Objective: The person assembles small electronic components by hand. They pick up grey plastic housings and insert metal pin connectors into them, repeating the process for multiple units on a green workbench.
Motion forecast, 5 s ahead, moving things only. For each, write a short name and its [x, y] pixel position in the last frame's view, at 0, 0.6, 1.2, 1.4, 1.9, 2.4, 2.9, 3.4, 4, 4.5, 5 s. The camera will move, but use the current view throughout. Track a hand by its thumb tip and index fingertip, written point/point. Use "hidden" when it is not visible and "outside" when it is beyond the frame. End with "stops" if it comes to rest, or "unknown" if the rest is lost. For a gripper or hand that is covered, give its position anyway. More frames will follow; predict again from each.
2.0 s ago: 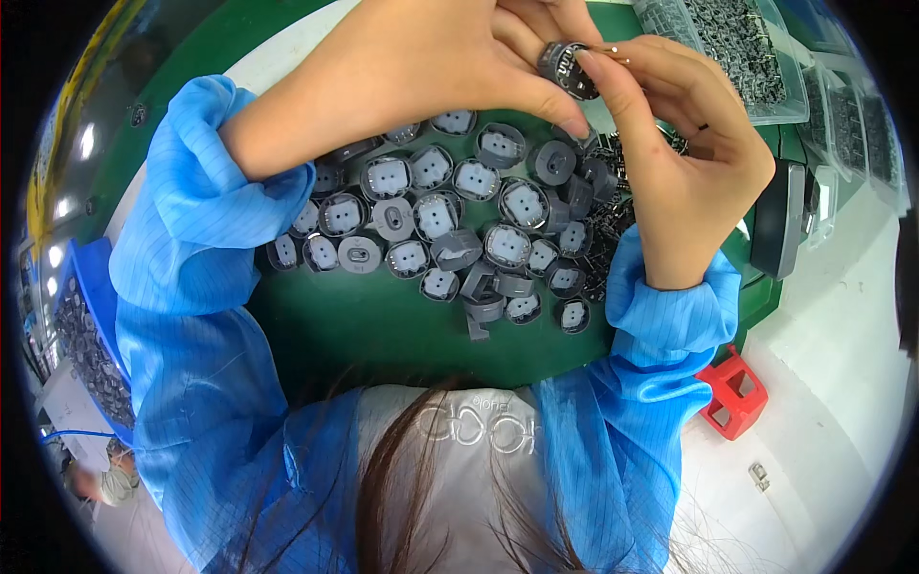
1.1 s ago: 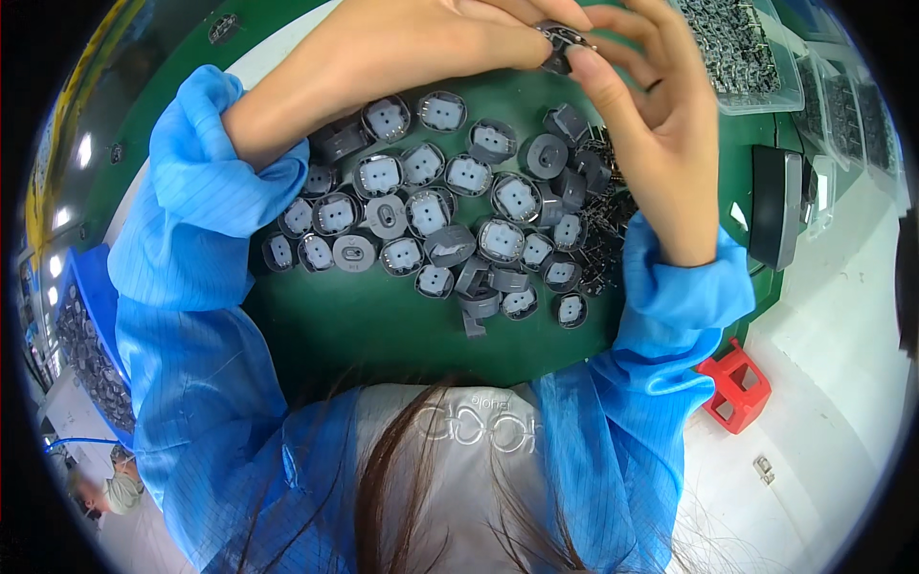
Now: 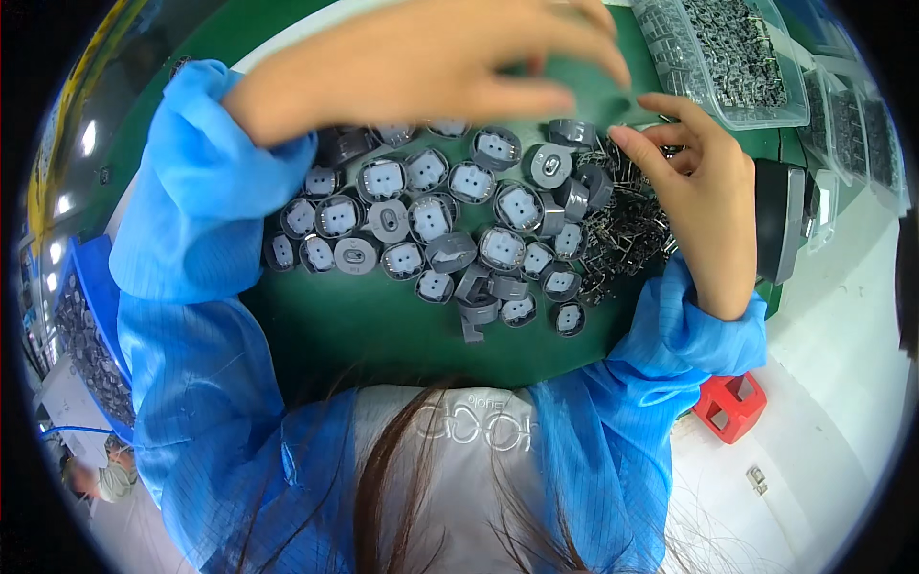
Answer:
grey plastic housing: [570, 133] [565, 48] [602, 96] [602, 93] [590, 90] [590, 90] [589, 93] [594, 79] hidden hidden hidden
metal pin connector board: hidden [638, 108] [620, 78] [612, 72] [599, 90] [600, 91] [598, 95] [590, 89] hidden hidden hidden
grey plastic housing: [495, 148] [495, 148] [495, 148] [495, 148] [495, 148] [495, 148] [495, 148] [495, 148] [495, 148] [495, 148] [511, 121]
left hand: [551, 89]/[590, 61] [577, 54]/[599, 59] [611, 128]/[607, 78] [593, 138]/[601, 84] [577, 125]/[594, 90] [582, 128]/[595, 85] [572, 133]/[591, 88] [567, 108]/[586, 80] outside outside [471, 148]/[501, 99]
right hand: [619, 135]/[639, 114] [621, 117]/[618, 86] [626, 77]/[636, 55] [642, 80]/[648, 62] [618, 85]/[624, 67] [618, 84]/[625, 70] [618, 86]/[626, 68] [598, 75]/[614, 28] [726, 149]/[736, 168] [703, 133]/[714, 139] [617, 133]/[637, 125]

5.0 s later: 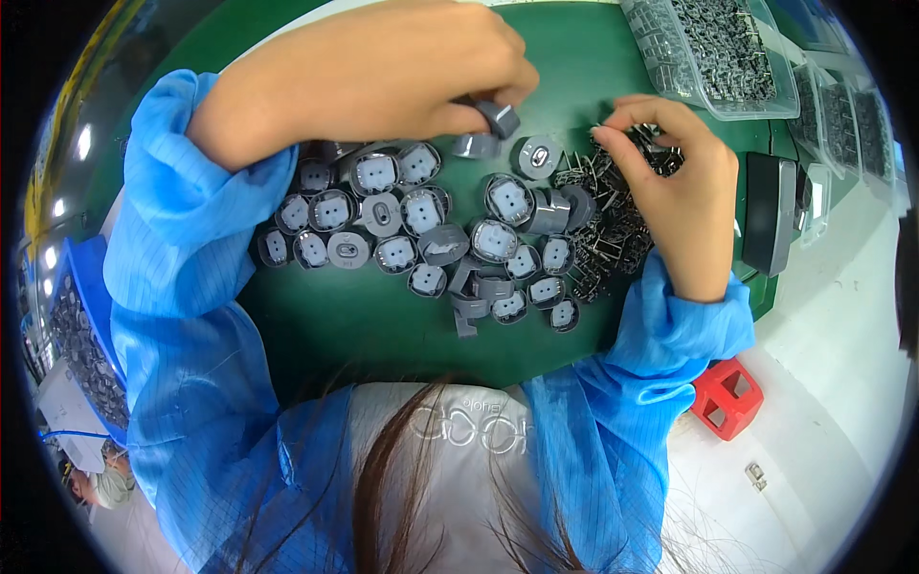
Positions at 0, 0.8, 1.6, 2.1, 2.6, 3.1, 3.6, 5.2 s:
grey plastic housing: [497, 116] [575, 56] [558, 91] [546, 91] [562, 97] [565, 95] [564, 84] hidden
metal pin connector board: [609, 115] [586, 93] [569, 97] [557, 98] [571, 102] [572, 103] [574, 104] hidden
grey plastic housing: [477, 145] [477, 145] [477, 145] [477, 145] [477, 145] [477, 145] [477, 145] [565, 118]
left hand: [458, 145]/[487, 95] [529, 81]/[574, 43] [545, 129]/[555, 82] [538, 130]/[550, 86] [548, 135]/[548, 90] [533, 115]/[548, 95] [551, 113]/[574, 75] [556, 158]/[576, 103]
right hand: [604, 125]/[623, 117] [594, 83]/[611, 46] [597, 90]/[603, 63] [590, 92]/[588, 71] [591, 90]/[597, 62] [583, 92]/[576, 60] [564, 92]/[568, 34] [586, 125]/[588, 96]

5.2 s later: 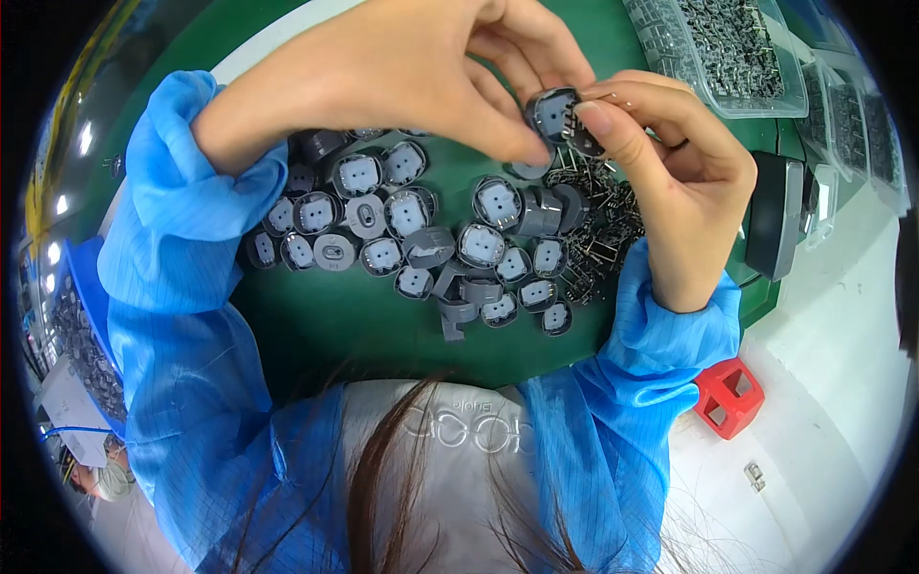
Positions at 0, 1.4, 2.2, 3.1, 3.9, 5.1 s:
grey plastic housing: [553, 113] [567, 82] hidden hidden hidden hidden
metal pin connector board: [583, 129] [569, 93] hidden hidden hidden hidden
grey plastic housing: [530, 165] [530, 165] [530, 165] [579, 81] [552, 94] hidden
metal pin connector board: hidden hidden [637, 111] [610, 101] [566, 95] hidden
left hand: [543, 157]/[567, 97] [529, 111]/[568, 77] outside [565, 107]/[594, 64] [533, 132]/[557, 96] outside
right hand: [577, 121]/[579, 88] [581, 73]/[595, 18] [640, 114]/[640, 83] [608, 90]/[618, 69] [586, 92]/[597, 80] [599, 133]/[619, 116]

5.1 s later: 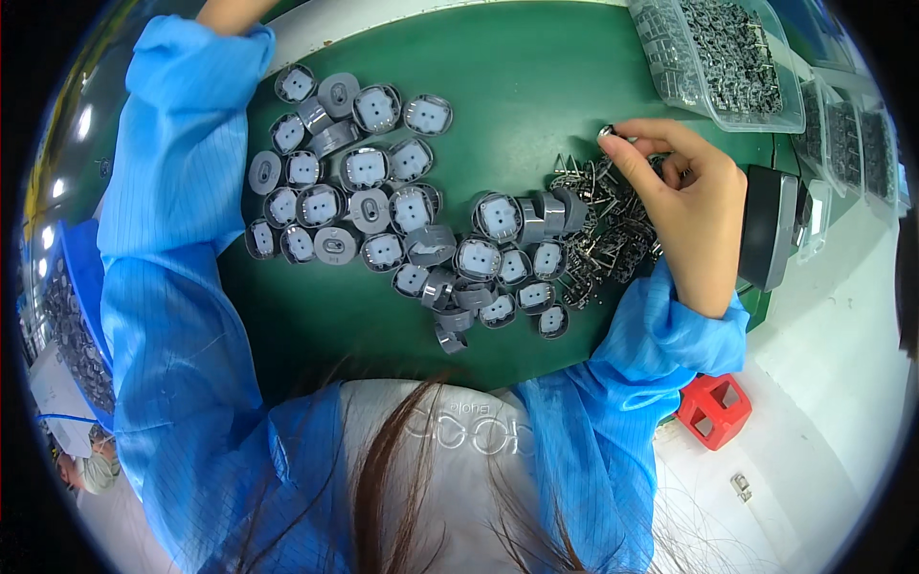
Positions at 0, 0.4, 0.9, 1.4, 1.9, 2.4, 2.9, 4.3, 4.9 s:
grey plastic housing: [428, 115] [465, 113] [519, 106] [554, 119] [568, 121] [566, 122] [573, 94] hidden hidden
metal pin connector board: [609, 136] [578, 92] [539, 111] [562, 121] [577, 123] [576, 125] [572, 109] hidden hidden
grey plastic housing: [376, 108] hidden hidden hidden hidden hidden hidden [519, 128] [621, 75]
metal pin connector board: hidden hidden hidden hidden hidden hidden hidden [645, 135] [678, 134]
left hand: outside [447, 135]/[487, 110] [506, 138]/[530, 94] [534, 152]/[561, 121] [550, 152]/[573, 115] [544, 156]/[568, 107] [545, 125]/[583, 102] [505, 155]/[540, 121] [634, 81]/[633, 90]
right hand: [610, 147]/[629, 132] [596, 118]/[606, 111] [563, 113]/[569, 94] [582, 109]/[594, 90] [596, 106]/[607, 88] [604, 108]/[611, 93] [576, 107]/[586, 54] [636, 135]/[654, 125] [643, 129]/[667, 98]

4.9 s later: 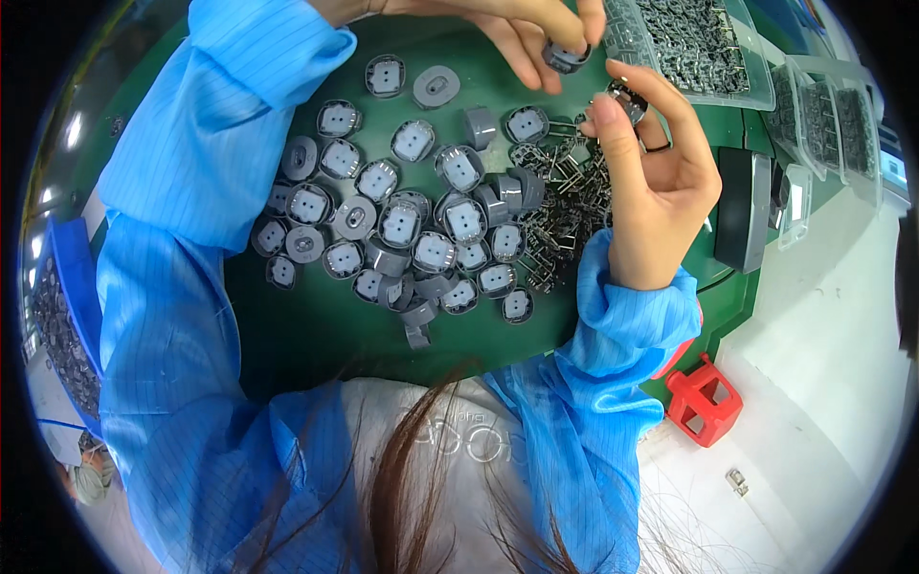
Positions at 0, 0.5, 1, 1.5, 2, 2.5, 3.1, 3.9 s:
grey plastic housing: [566, 55] [575, 107] [580, 111] [586, 104] [592, 94] hidden hidden hidden
metal pin connector board: [623, 103] [596, 115] [593, 115] [591, 111] [604, 110] hidden hidden hidden
grey plastic housing: [527, 123] [527, 123] [527, 123] [527, 123] [527, 123] [527, 123] [532, 111] [568, 95]
left hand: [577, 59]/[581, 70] [563, 133]/[585, 119] [579, 136]/[588, 111] [568, 111]/[592, 101] [597, 134]/[624, 106] outside [508, 120]/[533, 101] [565, 147]/[616, 89]
right hand: [586, 102]/[609, 69] [595, 107]/[617, 90] [605, 106]/[621, 92] [605, 103]/[629, 69] [595, 105]/[598, 64] [571, 128]/[587, 112] [615, 115]/[614, 90] [628, 109]/[619, 83]

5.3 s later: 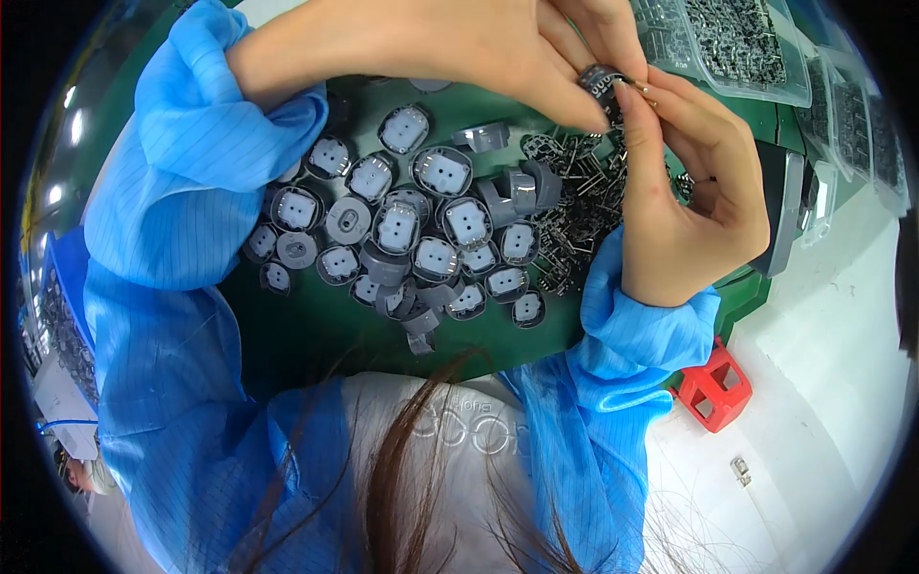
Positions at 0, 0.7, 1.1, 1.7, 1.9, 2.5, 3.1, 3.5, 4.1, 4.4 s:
grey plastic housing: [600, 89] [618, 84] [613, 62] [604, 31] [610, 78] [613, 87] hidden hidden hidden hidden
metal pin connector board: [615, 98] [632, 105] [623, 76] [608, 35] [615, 82] [629, 108] hidden hidden hidden hidden
grey plastic housing: [429, 82] [429, 82] [429, 82] [429, 82] [429, 82] [429, 82] [429, 82] [445, 72] [556, 45] [581, 103]
metal pin connector board: hidden hidden hidden hidden hidden hidden hidden [641, 97] [660, 102] [667, 121]
left hand: [581, 127]/[621, 92] [643, 116]/[673, 92] outside [569, 50]/[603, 35] [588, 113]/[620, 85] [614, 135]/[641, 99] outside [425, 128]/[473, 86] [549, 102]/[553, 72] [573, 160]/[593, 105]
right hand: [626, 93]/[644, 82] [627, 108]/[642, 47] [663, 89]/[692, 85] [645, 98]/[654, 59] [643, 108]/[641, 46] [603, 101]/[618, 60] [613, 90]/[649, 72] [623, 84]/[654, 91] [653, 105]/[640, 55] [648, 107]/[640, 69]

